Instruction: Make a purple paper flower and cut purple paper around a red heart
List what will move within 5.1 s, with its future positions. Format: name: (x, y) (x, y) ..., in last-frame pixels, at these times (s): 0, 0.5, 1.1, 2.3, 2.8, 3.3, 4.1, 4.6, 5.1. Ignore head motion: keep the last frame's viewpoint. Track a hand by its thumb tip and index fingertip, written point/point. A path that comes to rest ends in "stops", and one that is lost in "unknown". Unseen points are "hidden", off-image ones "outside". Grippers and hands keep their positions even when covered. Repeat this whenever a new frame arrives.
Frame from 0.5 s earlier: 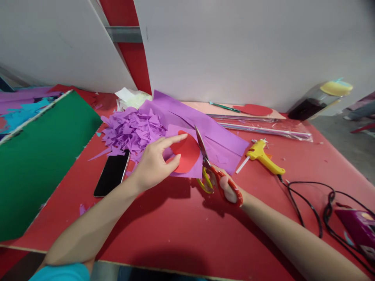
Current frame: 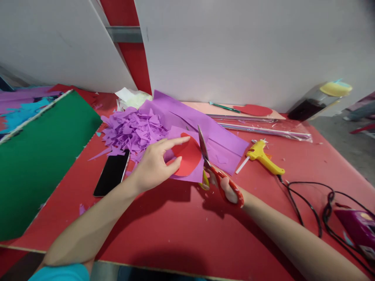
red heart-like paper template: (187, 155) (187, 156) (187, 156) (187, 159) (187, 160) (186, 160) (185, 161) stops
small purple paper piece: (186, 157) (187, 157) (186, 157) (186, 161) (186, 162) (186, 161) (184, 163) stops
left hand: (177, 158)/(188, 138) (178, 159)/(189, 139) (177, 158)/(188, 140) (177, 160)/(190, 142) (177, 160)/(190, 143) (177, 161)/(189, 142) (177, 162)/(189, 144) (176, 163)/(189, 147) (177, 163)/(191, 147)

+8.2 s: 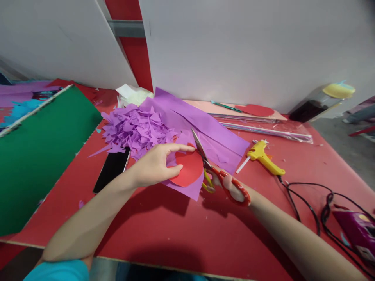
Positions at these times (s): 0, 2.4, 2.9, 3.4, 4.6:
red heart-like paper template: (187, 166) (189, 173) (189, 176) (188, 178) (186, 178)
small purple paper piece: (186, 169) (187, 176) (187, 180) (186, 181) (183, 183)
left hand: (180, 166)/(193, 150) (181, 171)/(197, 154) (181, 174)/(200, 159) (179, 175)/(198, 159) (176, 175)/(197, 161)
right hand: (222, 178)/(206, 186) (225, 181)/(214, 186) (225, 179)/(201, 182) (227, 180)/(213, 187) unknown

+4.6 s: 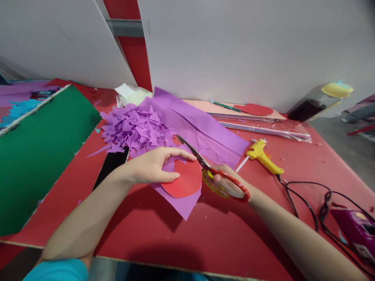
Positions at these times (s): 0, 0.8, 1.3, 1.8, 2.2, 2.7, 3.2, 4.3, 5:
scissors with red and yellow handles: hidden (208, 161) (227, 165) (241, 168) (240, 164) hidden hidden (244, 164) (240, 163)
red heart-like paper template: (185, 177) (187, 185) (195, 180) (203, 171) (199, 172) (204, 165) (201, 164) (201, 160) (201, 160)
small purple paper piece: (182, 183) (184, 191) (193, 183) (203, 167) (199, 167) (202, 162) (200, 162) (202, 158) (202, 158)
left hand: (175, 175)/(196, 161) (179, 184)/(201, 169) (190, 175)/(201, 151) (207, 173)/(203, 171) (198, 170)/(190, 172) (190, 147)/(195, 157) (210, 181)/(209, 172) (201, 162)/(199, 163) (202, 164)/(201, 162)

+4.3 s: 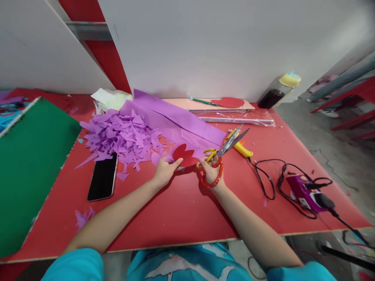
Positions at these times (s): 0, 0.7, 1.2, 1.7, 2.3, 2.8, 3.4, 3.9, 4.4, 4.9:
scissors with red and yellow handles: (220, 154) (216, 154) (218, 154) (219, 154) (218, 154) (208, 154) (213, 156) stops
red heart-like paper template: (185, 156) (184, 156) (186, 158) (185, 158) (181, 155) (178, 149) (185, 159) (186, 160) (185, 159) (183, 159)
small purple paper piece: (185, 155) (185, 154) (186, 155) (185, 155) (182, 154) (180, 147) (187, 157) stops
left hand: (184, 158)/(184, 159) (186, 159)/(185, 158) (186, 160)/(183, 164) (185, 159)/(184, 163) (182, 156)/(180, 160) (177, 152)/(172, 160) (182, 163)/(180, 154) (181, 164)/(187, 160) (181, 164)/(183, 153) (183, 166)/(180, 152)

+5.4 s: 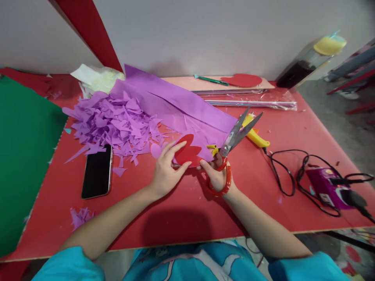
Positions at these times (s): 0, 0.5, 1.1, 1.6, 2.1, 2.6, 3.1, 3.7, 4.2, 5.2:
scissors with red and yellow handles: (225, 150) (225, 150) (227, 149) (226, 149) (216, 157) (204, 168) (202, 173) (201, 172) (208, 154) (224, 151)
red heart-like paper template: (187, 152) (187, 153) (195, 163) (195, 162) (191, 163) hidden hidden (172, 168) (160, 157) (189, 154)
small purple paper piece: (191, 151) (191, 151) (196, 158) (196, 158) (194, 158) (177, 167) (180, 171) (175, 163) (166, 155) (191, 150)
left hand: (187, 160)/(185, 143) (188, 160)/(186, 143) (192, 169)/(197, 150) (197, 164)/(193, 166) (189, 160)/(192, 155) (176, 159)/(181, 162) (181, 169)/(187, 171) (173, 161)/(176, 162) (161, 151)/(167, 145) (186, 153)/(187, 153)
right hand: (199, 158)/(204, 150) (200, 159)/(204, 152) (201, 159)/(208, 153) (201, 160)/(208, 157) unknown

